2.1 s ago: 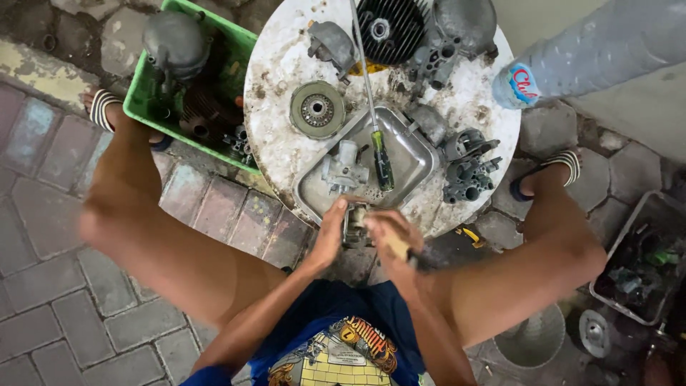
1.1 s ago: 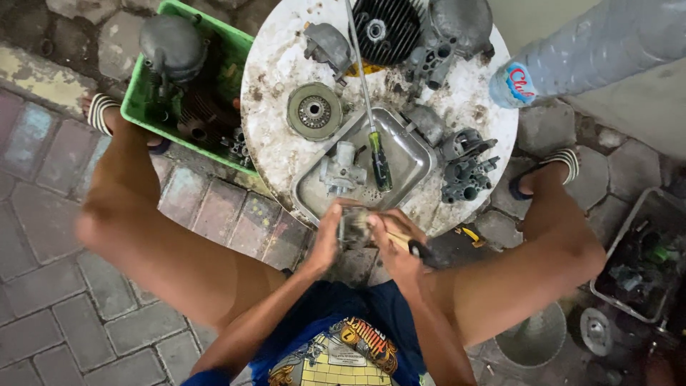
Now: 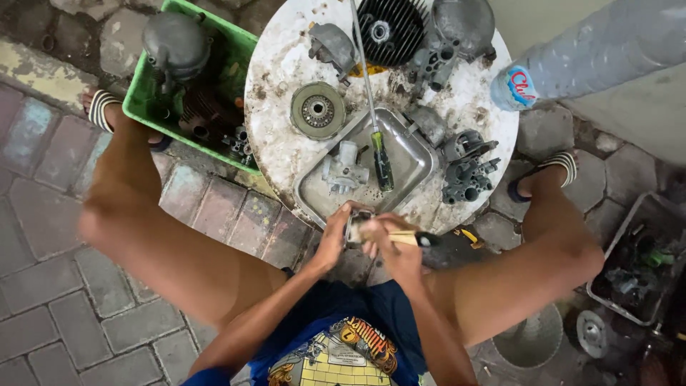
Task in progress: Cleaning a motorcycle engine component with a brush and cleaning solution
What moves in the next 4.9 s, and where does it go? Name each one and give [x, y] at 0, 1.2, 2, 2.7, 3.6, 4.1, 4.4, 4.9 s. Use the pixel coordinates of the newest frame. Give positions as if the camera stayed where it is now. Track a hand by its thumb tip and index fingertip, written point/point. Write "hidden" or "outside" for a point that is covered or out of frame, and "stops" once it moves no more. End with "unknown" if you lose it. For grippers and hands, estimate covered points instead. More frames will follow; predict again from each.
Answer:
left hand: [346, 205]/[367, 208] [332, 208]/[356, 200] [347, 209]/[371, 208] [340, 205]/[366, 204] [345, 207]/[370, 208] [340, 203]/[361, 204] [344, 205]/[369, 203] [332, 202]/[356, 198]
right hand: [380, 222]/[368, 236] [405, 219]/[391, 223] [362, 233]/[362, 231] [381, 237]/[365, 242] [386, 245]/[366, 237] [371, 240]/[363, 232] [377, 243]/[371, 245] [375, 220]/[367, 229]

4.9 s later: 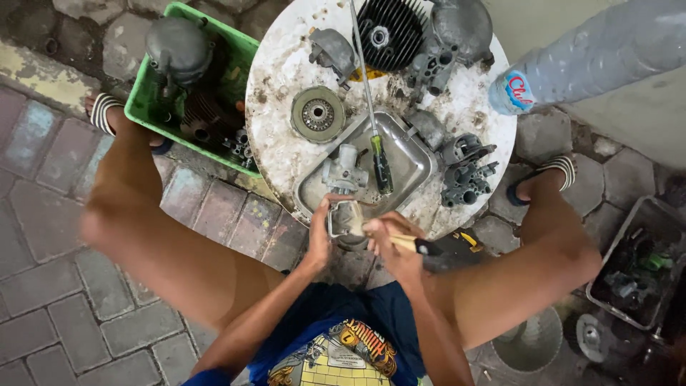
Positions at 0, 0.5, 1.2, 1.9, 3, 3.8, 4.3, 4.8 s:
wooden-handled paintbrush: [396, 238] [438, 235] [457, 170] [425, 174] [402, 219] [397, 228] [388, 228] [397, 232]
small metal carburetor float bowl: [346, 220] [340, 204] [358, 161] [355, 175] [358, 156] [347, 158] [348, 169] [344, 168]
left hand: [330, 204]/[354, 200] [321, 186]/[351, 178] [345, 137]/[350, 148] [355, 139]/[375, 162] [354, 168]/[359, 168] [350, 176]/[355, 167] [344, 167]/[356, 171] [335, 180]/[345, 176]
right hand: [372, 221]/[365, 230] [442, 220]/[413, 219] [454, 148]/[423, 158] [424, 153]/[400, 158] [376, 204]/[374, 200] [384, 220]/[381, 195] [378, 219]/[380, 202] [374, 221]/[376, 214]

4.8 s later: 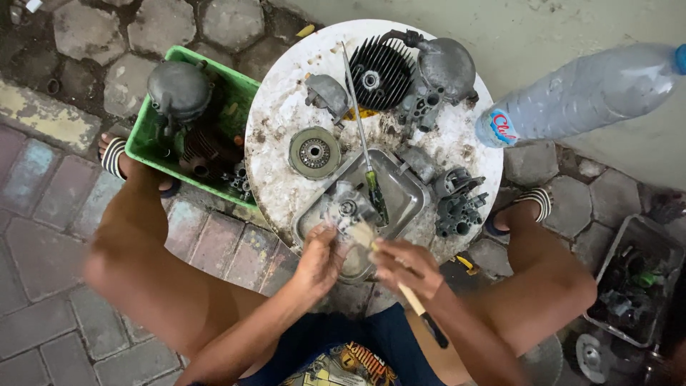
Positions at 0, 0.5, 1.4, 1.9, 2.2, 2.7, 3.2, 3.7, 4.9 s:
wooden-handled paintbrush: [398, 281] [413, 265] [421, 250] [400, 281] [407, 264] [374, 293] [393, 284] [372, 307] [391, 271]
small metal carburetor float bowl: [344, 214] [349, 223] [358, 222] [353, 223] [351, 229] [345, 222] [337, 222] [336, 227] [343, 256]
left hand: [336, 226]/[345, 221] [341, 224]/[351, 226] [351, 232]/[359, 240] [348, 233]/[341, 209] [335, 225]/[330, 211] [329, 218]/[344, 217] [316, 208]/[338, 209] [324, 208]/[337, 213] [359, 283]/[345, 250]
right hand: [376, 270]/[377, 264] [391, 258]/[392, 232] [399, 235]/[405, 219] [386, 253]/[386, 240] [396, 255]/[387, 240] [363, 294]/[354, 266] [360, 285]/[360, 274] [355, 307]/[350, 295] [385, 271]/[372, 258]

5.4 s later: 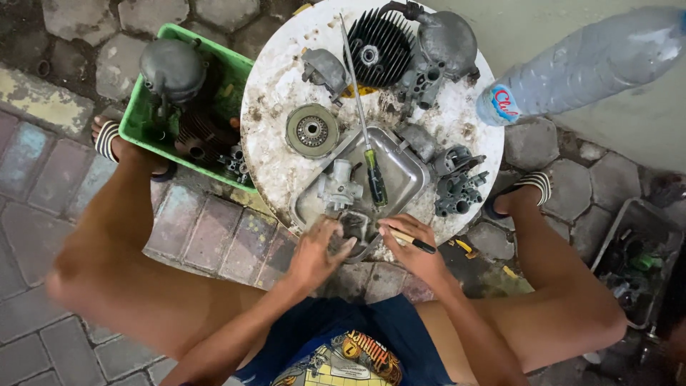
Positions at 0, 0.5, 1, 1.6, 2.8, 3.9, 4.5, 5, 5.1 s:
wooden-handled paintbrush: [399, 234] [389, 239] [398, 244] [403, 246] [423, 189] [422, 184] [418, 191] [405, 201] [407, 193]
small metal carburetor float bowl: [352, 227] [347, 223] [348, 224] [352, 210] [368, 139] [368, 157] [364, 162] [355, 164] [354, 165]
left hand: [353, 245]/[341, 235] [342, 251]/[365, 213] [358, 246]/[352, 200] [341, 206]/[366, 188] [355, 127]/[358, 114] [358, 153]/[371, 124] [364, 176]/[365, 133] [348, 169]/[359, 137] [344, 164]/[356, 139]
right hand: [381, 227]/[376, 219] [371, 237]/[374, 225] [384, 233]/[391, 239] [394, 234]/[389, 247] [415, 177]/[409, 177] [421, 163]/[402, 183] [412, 166]/[404, 202] [396, 185]/[394, 192] [399, 170]/[395, 198]

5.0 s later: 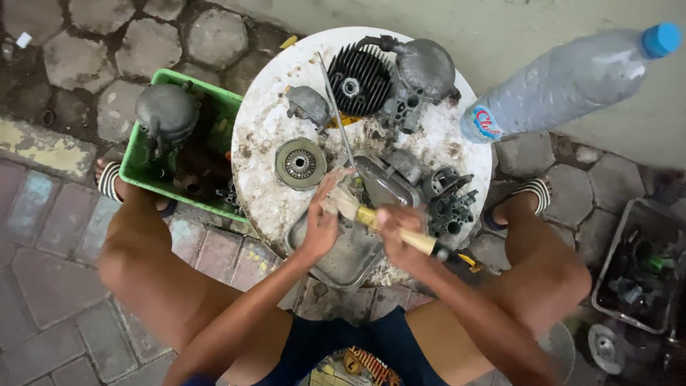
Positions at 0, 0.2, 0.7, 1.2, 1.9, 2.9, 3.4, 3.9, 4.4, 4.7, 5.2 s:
wooden-handled paintbrush: [394, 229] [395, 222] [399, 222] [400, 221] [397, 224] [378, 242] [387, 228] [385, 229] [362, 250] [363, 246] [363, 242]
left hand: [334, 205]/[345, 171] [330, 199]/[343, 171] [328, 209]/[342, 198] [326, 198]/[350, 194] [312, 175]/[338, 188] [319, 175]/[349, 180] [319, 170]/[342, 176] [312, 169]/[338, 171] [306, 172]/[345, 167] [297, 176]/[333, 163] [306, 177]/[341, 176]
right hand: [384, 214]/[383, 220] [385, 201]/[385, 227] [387, 210]/[387, 222] [389, 206]/[389, 222] [388, 215]/[386, 223] [383, 228]/[383, 235] [375, 216]/[378, 217] [368, 223]/[378, 224] [355, 240]/[363, 235] stops

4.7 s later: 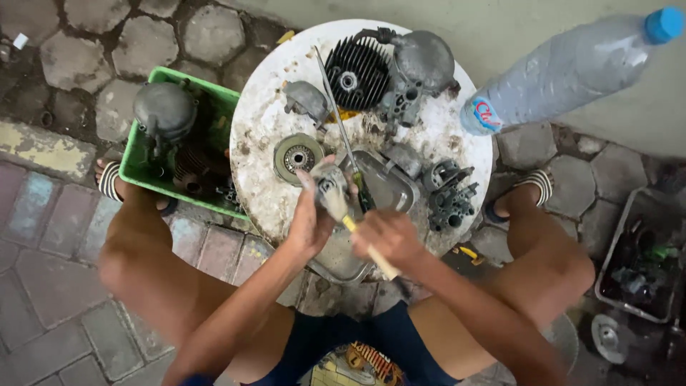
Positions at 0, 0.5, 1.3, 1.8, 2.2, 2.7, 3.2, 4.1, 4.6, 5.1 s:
wooden-handled paintbrush: [363, 241] [363, 237] [380, 229] [366, 240] [380, 231] [383, 243] [381, 250] [398, 235] [401, 242] [403, 231]
small metal carburetor float bowl: [331, 184] [333, 187] [329, 184] [330, 186] [335, 193] [336, 195] [342, 194] [346, 200] [344, 203] [341, 209]
left hand: [296, 171]/[332, 157] [305, 172]/[340, 171] [296, 167]/[340, 174] [297, 172]/[348, 173] [308, 183]/[342, 177] [317, 189]/[327, 169] [332, 201]/[333, 175] [353, 221]/[349, 181] [351, 221]/[341, 182] [345, 220]/[342, 186]
right hand: [355, 233]/[363, 229] [356, 231]/[361, 226] [364, 222]/[370, 218] [358, 232]/[365, 226] [361, 233]/[368, 229] [369, 231]/[376, 230] [370, 234]/[373, 230] [390, 212]/[393, 236] [389, 224]/[390, 233] [392, 210]/[395, 234]

